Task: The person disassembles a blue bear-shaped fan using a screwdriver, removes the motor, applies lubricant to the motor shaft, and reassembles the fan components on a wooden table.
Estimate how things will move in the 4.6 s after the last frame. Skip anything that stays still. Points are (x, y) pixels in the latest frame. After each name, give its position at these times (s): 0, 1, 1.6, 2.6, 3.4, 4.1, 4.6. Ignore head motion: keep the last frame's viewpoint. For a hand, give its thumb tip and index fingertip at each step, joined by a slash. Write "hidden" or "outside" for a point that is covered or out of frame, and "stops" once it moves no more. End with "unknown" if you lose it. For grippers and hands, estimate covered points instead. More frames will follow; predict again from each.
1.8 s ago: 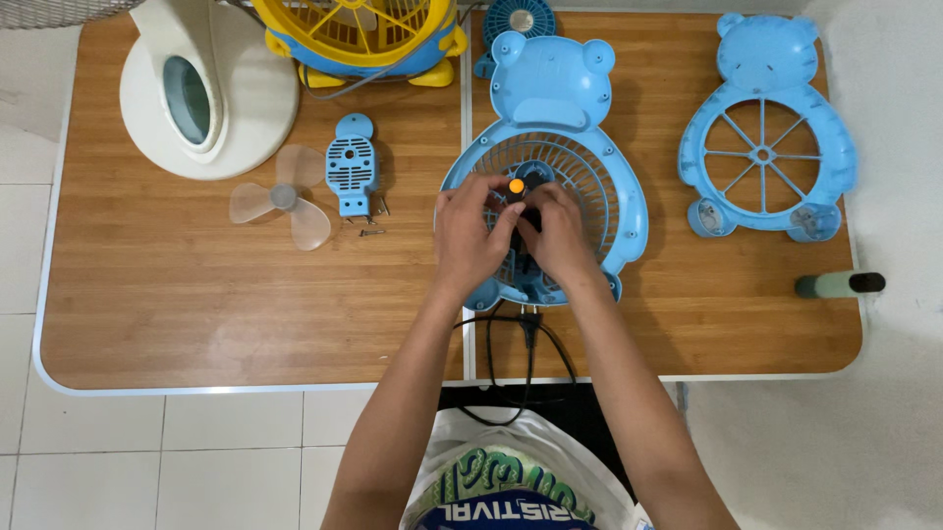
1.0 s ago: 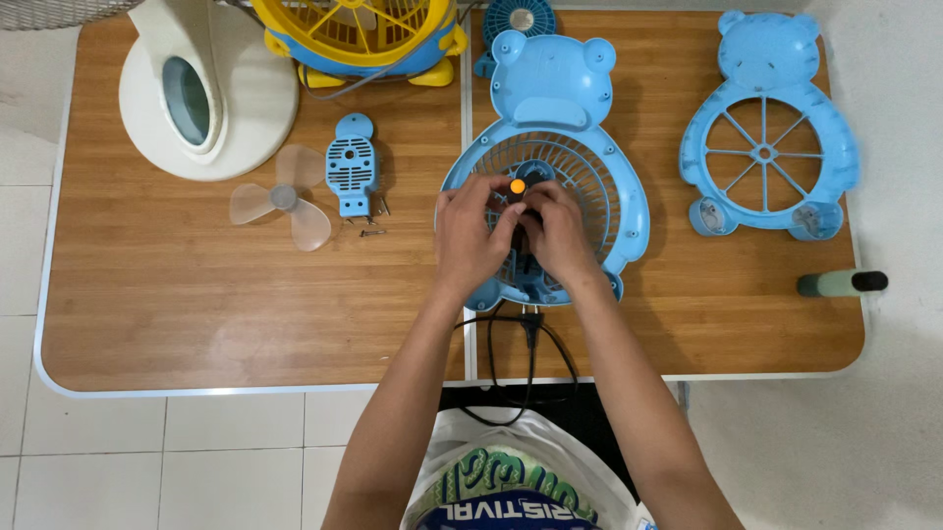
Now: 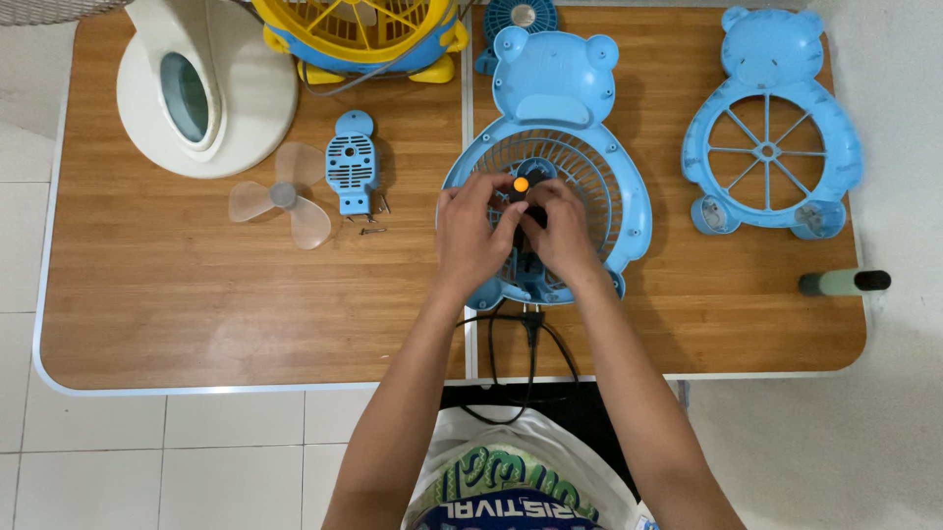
black and orange screwdriver: (520, 194) (519, 193) (519, 193) (519, 193) (519, 192) (518, 191) (495, 182)
left hand: (524, 206)/(514, 183) (524, 206)/(513, 183) (524, 206)/(513, 183) (523, 205)/(513, 183) (521, 206)/(511, 185) (523, 203)/(510, 182) (497, 187)/(487, 172)
right hand: (521, 218)/(525, 206) (520, 219)/(526, 202) (517, 219)/(526, 202) (522, 210)/(520, 198) (522, 213)/(518, 200) (522, 210)/(526, 203) (535, 201)/(527, 177)

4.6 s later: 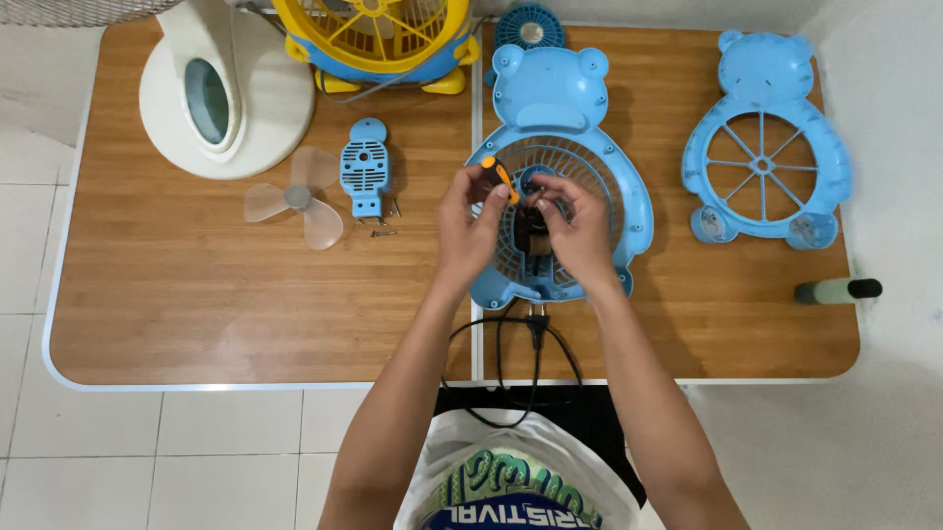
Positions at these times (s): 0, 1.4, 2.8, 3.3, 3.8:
black and orange screwdriver: (502, 181) (345, 210) (576, 197) stops
left hand: (504, 186)/(495, 172) (330, 205)/(342, 204) (583, 210)/(585, 177) (574, 213)/(576, 187) (575, 213)/(579, 185)
right hand: (539, 202)/(533, 179) (408, 219)/(406, 214) (578, 211)/(567, 192) (573, 217)/(569, 195) (571, 216)/(574, 199)

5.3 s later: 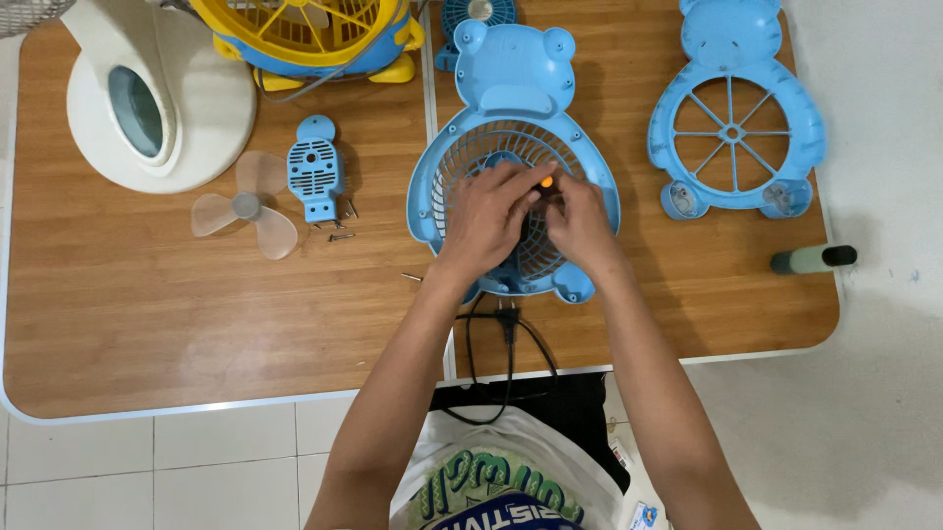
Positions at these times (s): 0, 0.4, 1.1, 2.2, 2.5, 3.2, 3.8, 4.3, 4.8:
left hand: (537, 196)/(552, 166) (541, 199)/(542, 173) (529, 194)/(535, 163) (529, 203)/(528, 168) (530, 203)/(529, 176) (536, 206)/(551, 179) (536, 207)/(536, 169) (539, 203)/(531, 184) (537, 204)/(539, 183)
right hand: (550, 201)/(539, 183) (549, 202)/(537, 183) (539, 201)/(535, 181) (541, 188)/(527, 168) (543, 191)/(535, 160) (555, 189)/(546, 177) (546, 190)/(543, 169) (534, 196)/(551, 173) (553, 192)/(547, 161)

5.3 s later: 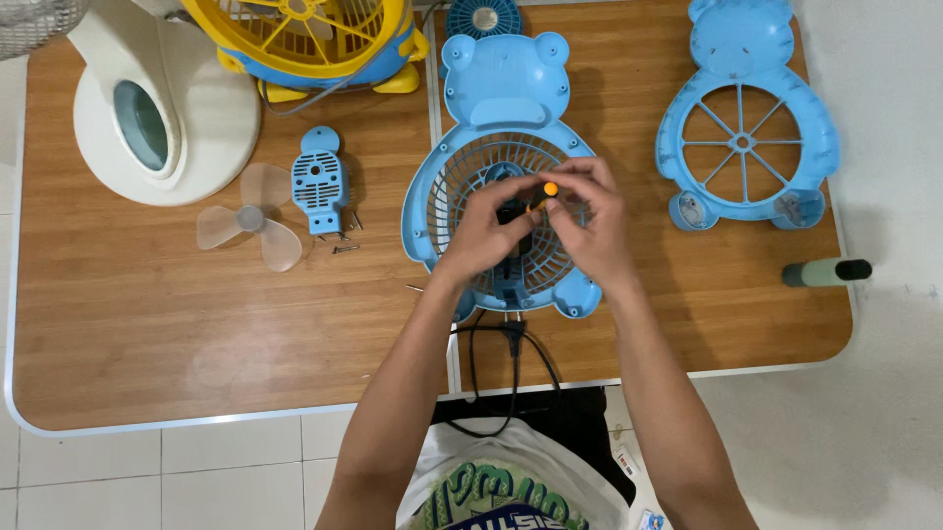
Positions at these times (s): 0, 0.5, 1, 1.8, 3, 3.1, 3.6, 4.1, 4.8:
left hand: (540, 217)/(541, 180) (538, 217)/(541, 182) (543, 219)/(531, 194) (534, 217)/(527, 191) (532, 220)/(526, 200) stops
right hand: (550, 204)/(543, 178) (548, 204)/(550, 184) (534, 212)/(552, 186) (532, 212)/(551, 188) (529, 212)/(550, 186) (534, 209)/(547, 185) (527, 215)/(549, 186) (528, 214)/(546, 183) (531, 208)/(549, 185)

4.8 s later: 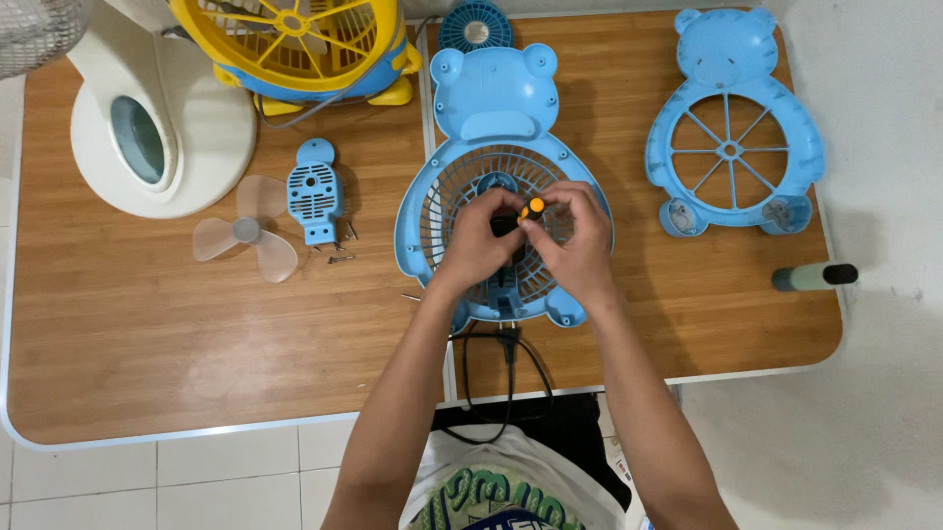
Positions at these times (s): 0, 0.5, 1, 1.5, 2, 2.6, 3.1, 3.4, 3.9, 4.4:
black and orange screwdriver: (530, 212) (522, 206) (518, 197) (510, 192) (504, 199) (507, 205) (503, 204) (498, 201) (507, 207) (510, 206)
left hand: (523, 233)/(520, 214) (524, 224)/(521, 207) (521, 214)/(515, 203) (516, 214)/(510, 199) (509, 218)/(502, 204) (508, 222)/(500, 209) (503, 220)/(497, 207) (500, 217)/(493, 204) (503, 225)/(497, 210) (504, 224)/(496, 206)
right hand: (526, 220)/(543, 197) (529, 224)/(536, 201) (531, 234)/(528, 230) (524, 230)/(530, 220) (524, 239)/(521, 224) (518, 234)/(536, 229) (522, 237)/(531, 225) (523, 232)/(532, 231) (522, 239)/(530, 226) (527, 237)/(525, 228)

